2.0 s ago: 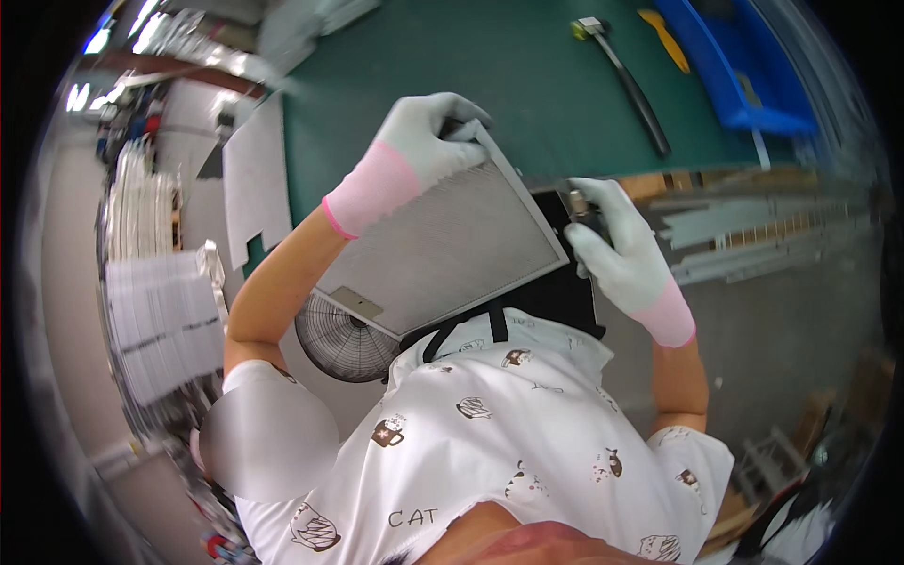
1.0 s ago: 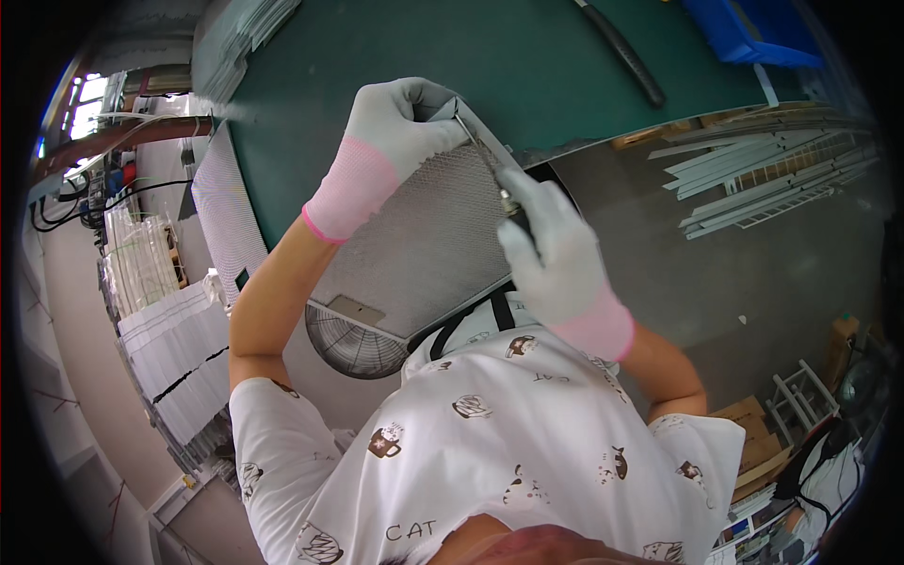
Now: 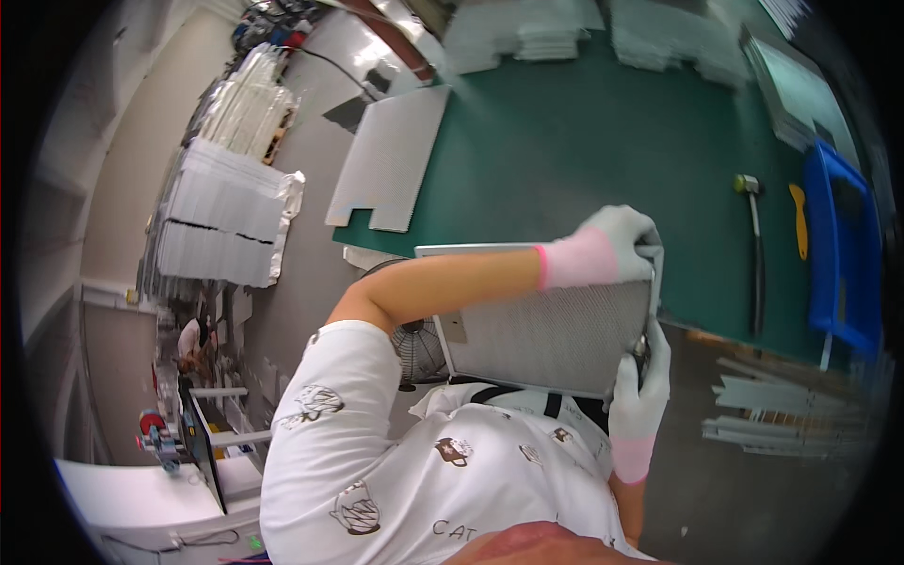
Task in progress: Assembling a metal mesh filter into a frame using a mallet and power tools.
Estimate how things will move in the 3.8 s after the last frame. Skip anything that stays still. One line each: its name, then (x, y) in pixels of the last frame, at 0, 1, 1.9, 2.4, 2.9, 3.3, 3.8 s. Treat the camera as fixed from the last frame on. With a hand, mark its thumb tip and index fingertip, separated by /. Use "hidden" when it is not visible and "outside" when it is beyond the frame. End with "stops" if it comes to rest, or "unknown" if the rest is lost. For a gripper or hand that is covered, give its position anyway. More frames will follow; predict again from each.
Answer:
framed metal mesh filter: (544, 325) (552, 325) (574, 324) (427, 127) (529, 133) (511, 131) (508, 109)
black and yellow screwdriver: (641, 347) (661, 335) (801, 262) stops
mallet with black handle and yellow-green tip: (757, 254) (757, 254) (757, 254) (763, 224) (767, 201) (768, 187) (812, 167)
left hand: (647, 269)/(646, 246) (632, 274)/(633, 255) (631, 268)/(639, 252) (768, 378)/(763, 335) (739, 192)/(709, 153) (695, 178)/(670, 142) (673, 147)/(656, 117)
right hand: (630, 358)/(646, 319) (610, 342)/(621, 309) (733, 270)/(760, 247) (766, 258)/(783, 225) (749, 243)/(755, 185) (757, 229)/(763, 219) (840, 256)/(845, 229)

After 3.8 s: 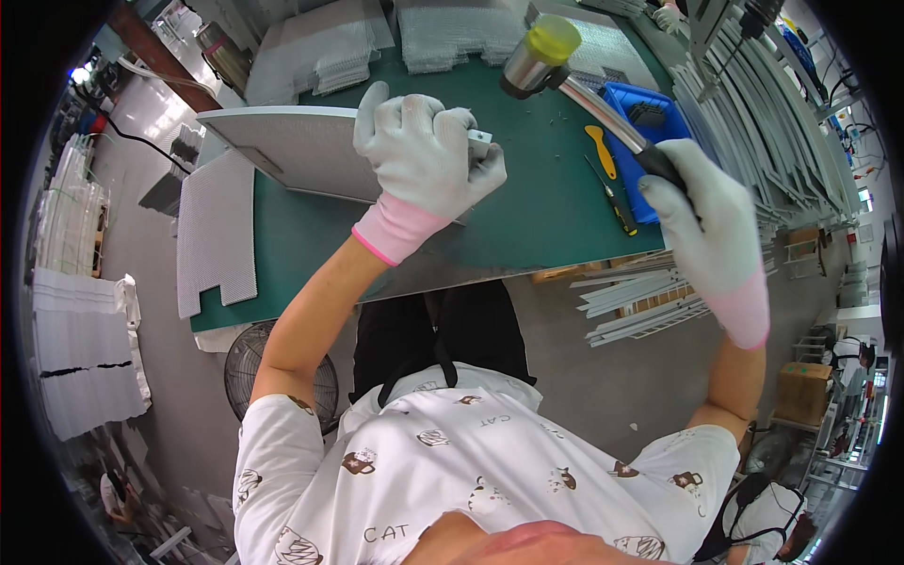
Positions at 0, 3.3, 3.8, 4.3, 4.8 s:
framed metal mesh filter: (328, 153) (370, 152) (404, 121) (373, 161) (360, 157)
mallet with black handle and yellow-green tip: (614, 124) (602, 197) stops
power driver with grey feeder attachment: (749, 25) hidden hidden (562, 54) (571, 57)
left hand: (482, 143)/(463, 124) (552, 186)/(544, 164) (576, 171)/(580, 143) (544, 177)/(555, 151) (542, 202)/(556, 170)

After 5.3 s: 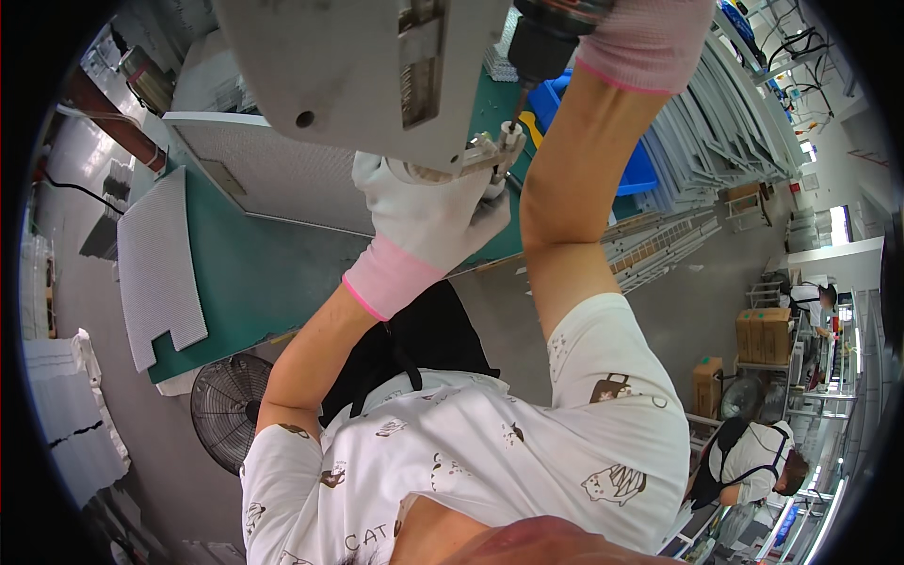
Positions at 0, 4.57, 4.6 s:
framed metal mesh filter: (290, 172) (339, 246) (339, 246)
left hand: (487, 186)/(484, 171) (343, 358)/(351, 340) (344, 357)/(352, 339)

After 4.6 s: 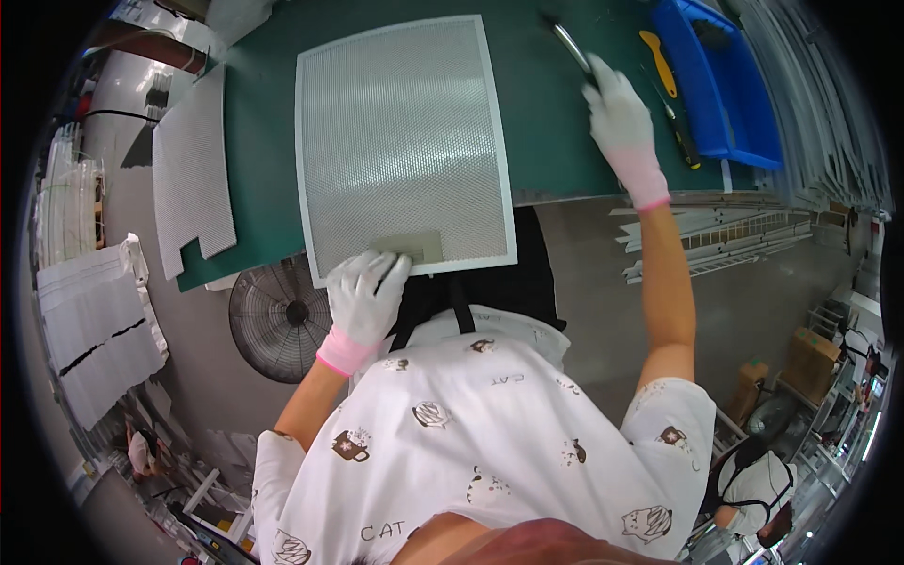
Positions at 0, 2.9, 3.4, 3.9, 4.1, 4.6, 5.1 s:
mallet with black handle and yellow-green tip: (589, 73) (549, 83) stops
fine notched mesh sheet: (192, 169) (192, 169) (172, 176) (141, 180) (319, 80) (425, 90) (425, 90)
coarse notched mesh sheet: hidden outside outside outside hidden (370, 33) (430, 94)
left hand: (392, 276)/(405, 257) (204, 229)/(187, 207) (172, 250)/(144, 229) (135, 295)/(111, 263) (306, 220)/(247, 179) (259, 152)/(289, 134) (363, 154)/(340, 130)
right hand: (586, 89)/(590, 59) (872, 221)/(871, 207) outside outside unknown

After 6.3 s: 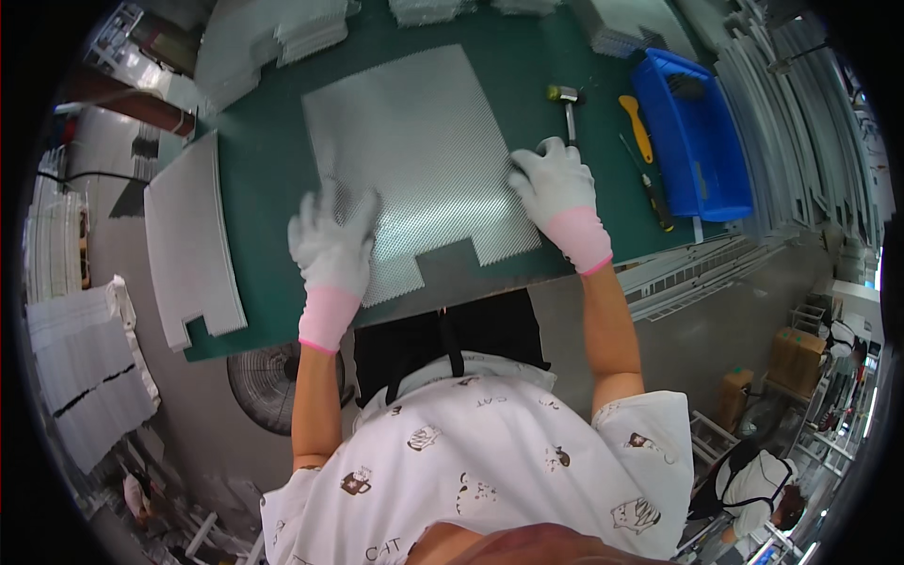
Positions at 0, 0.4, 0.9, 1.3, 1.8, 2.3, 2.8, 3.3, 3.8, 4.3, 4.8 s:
corrugated notched mesh sheet: (438, 7) (438, 7) outside outside (406, 57) (424, 169) (419, 165) (421, 155) stops
coarse notched mesh sheet: hidden (274, 22) (274, 22) (274, 22) (274, 22) (274, 22) (274, 22) (274, 22) (274, 22) outside (374, 93)
left hand: (362, 238)/(367, 191) (359, 227)/(377, 190) (365, 225)/(369, 191) (368, 219)/(370, 187) (225, 184)/(267, 131) (354, 222)/(325, 186) (353, 227)/(323, 191) (354, 210)/(335, 161) (391, 220)/(404, 209) (419, 210)/(412, 192) (222, 224)/(212, 194)
right hand: (524, 172)/(526, 163) (573, 42)/(578, 36) outside outside (551, 51)/(538, 26) (518, 188)/(538, 158) (505, 197)/(524, 162) (510, 202)/(517, 162) (334, 8)/outside outside (540, 106)/(534, 69)

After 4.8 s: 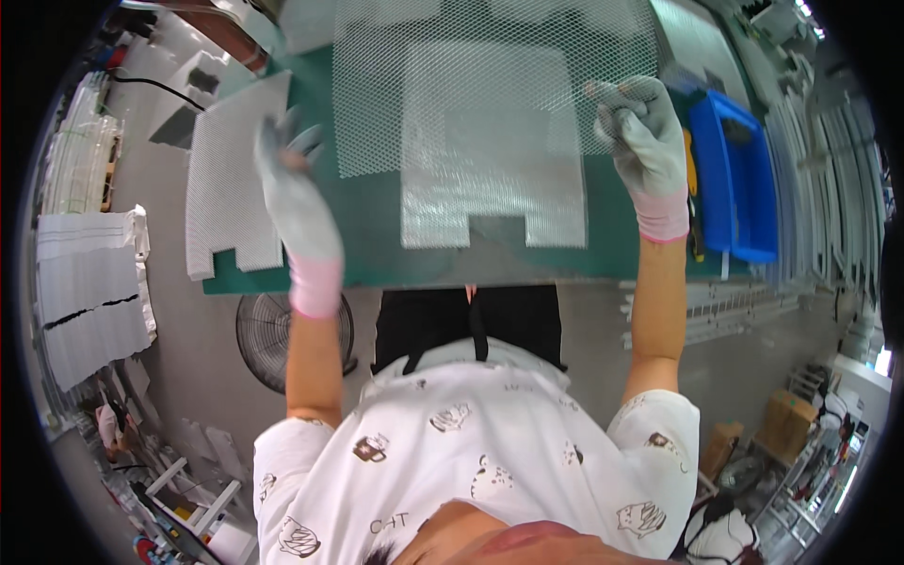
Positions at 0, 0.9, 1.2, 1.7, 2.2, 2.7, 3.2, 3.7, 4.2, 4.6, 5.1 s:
coarse notched mesh sheet: (487, 64) (501, 148) (491, 140) (496, 138) (502, 133) (502, 133) (502, 133) (502, 133) hidden hidden hidden
notched mesh sheet: (699, 45) (699, 45) (699, 45) (699, 45) (699, 45) (680, 19) (788, 27) (505, 50) (509, 158) (507, 152) (501, 145)
left hand: (300, 146)/(289, 118) (429, 175)/(403, 128) (428, 186)/(398, 143) (421, 179)/(386, 129) (449, 187)/(458, 180) (466, 159)/(461, 156) (481, 155)/(479, 138) (424, 121)/(417, 94) (428, 168)/(396, 134) (426, 170)/(400, 135) (418, 180)/(393, 143)
right hand: (625, 116)/(622, 84) (583, 205)/(590, 191) (572, 207)/(583, 194) (572, 212)/(578, 184) (679, 54)/(691, 66) (704, 22)/(721, 50) (756, 37)/(775, 49) (548, 191)/(643, 151) (593, 184)/(605, 161) (582, 186)/(593, 168) (567, 193)/(581, 177)

